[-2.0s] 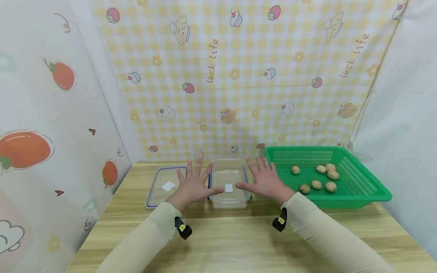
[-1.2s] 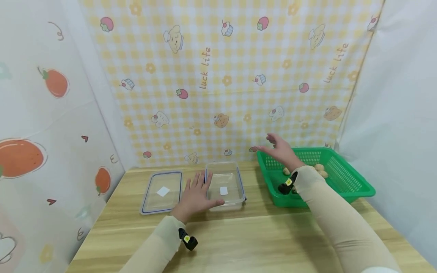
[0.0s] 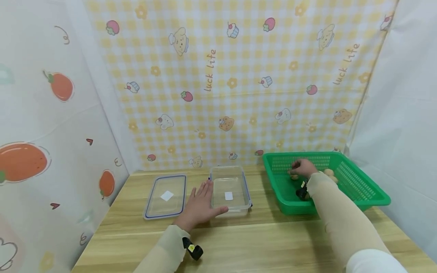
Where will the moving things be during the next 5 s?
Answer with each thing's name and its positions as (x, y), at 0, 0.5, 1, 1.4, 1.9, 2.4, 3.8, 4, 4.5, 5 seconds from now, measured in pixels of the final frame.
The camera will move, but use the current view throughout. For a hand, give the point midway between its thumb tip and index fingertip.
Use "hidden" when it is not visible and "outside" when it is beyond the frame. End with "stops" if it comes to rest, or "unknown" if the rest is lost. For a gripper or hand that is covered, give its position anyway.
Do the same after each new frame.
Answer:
walnut: (294, 176) (295, 173) (281, 158) (271, 152) (245, 155) (226, 165) (219, 180) stops
right hand: (289, 170) (291, 171) (278, 156) (266, 152) (241, 154) (222, 165) (215, 181) (213, 181) (216, 177) (238, 155)

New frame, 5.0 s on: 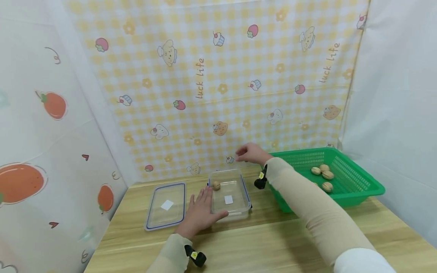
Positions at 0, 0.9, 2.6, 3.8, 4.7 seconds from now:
walnut: (324, 168) hidden (319, 166) (282, 149) (245, 155)
right hand: (233, 157) (296, 140) (316, 163) (279, 149) (241, 155)

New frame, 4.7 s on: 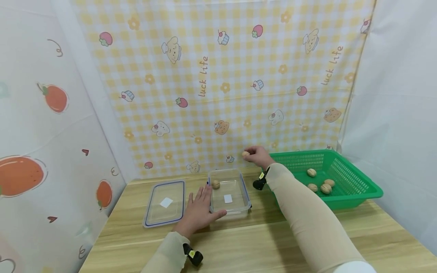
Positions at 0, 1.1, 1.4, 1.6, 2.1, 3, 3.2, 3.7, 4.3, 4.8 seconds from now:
walnut: (246, 155) (224, 173) (224, 174) (223, 175) (225, 183) stops
right hand: (242, 155) (220, 173) (219, 175) (219, 176) (221, 175) (266, 146) (277, 145) (297, 153) (307, 165) (309, 171)

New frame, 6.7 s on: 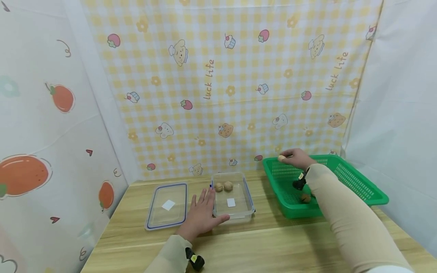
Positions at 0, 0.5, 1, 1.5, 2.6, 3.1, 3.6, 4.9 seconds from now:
walnut: (281, 158) (268, 155) (257, 157) (247, 160) (235, 171) (238, 183) stops
right hand: (278, 157) (265, 155) (254, 157) (243, 161) (232, 173) (232, 172) (244, 162) (323, 167)

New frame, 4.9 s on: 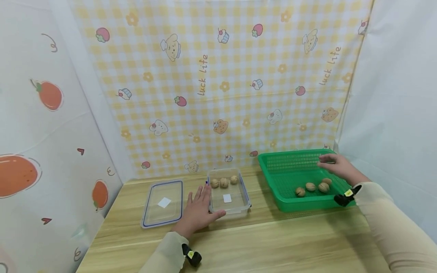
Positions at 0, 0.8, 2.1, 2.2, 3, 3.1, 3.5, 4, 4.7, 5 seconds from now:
walnut: (326, 181) (326, 181) (327, 186) (327, 184) (308, 165) (303, 164) (284, 162) (261, 164) (235, 173) (225, 177)
right hand: (317, 161) (323, 173) (326, 186) (325, 184) (304, 165) (299, 165) (281, 163) (257, 165) (231, 174) (221, 179)

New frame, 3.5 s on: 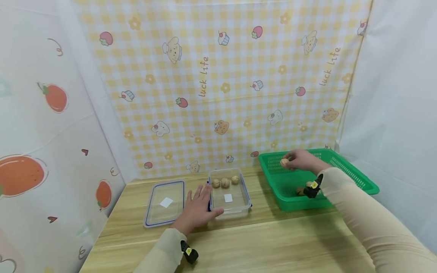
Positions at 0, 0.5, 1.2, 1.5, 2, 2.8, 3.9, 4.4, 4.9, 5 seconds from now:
walnut: (284, 162) (261, 164) (235, 173) (226, 177) (219, 183) (217, 188) stops
right hand: (281, 163) (257, 165) (231, 174) (222, 179) (216, 186) (227, 173) (286, 171) (292, 183) (295, 192) (295, 192)

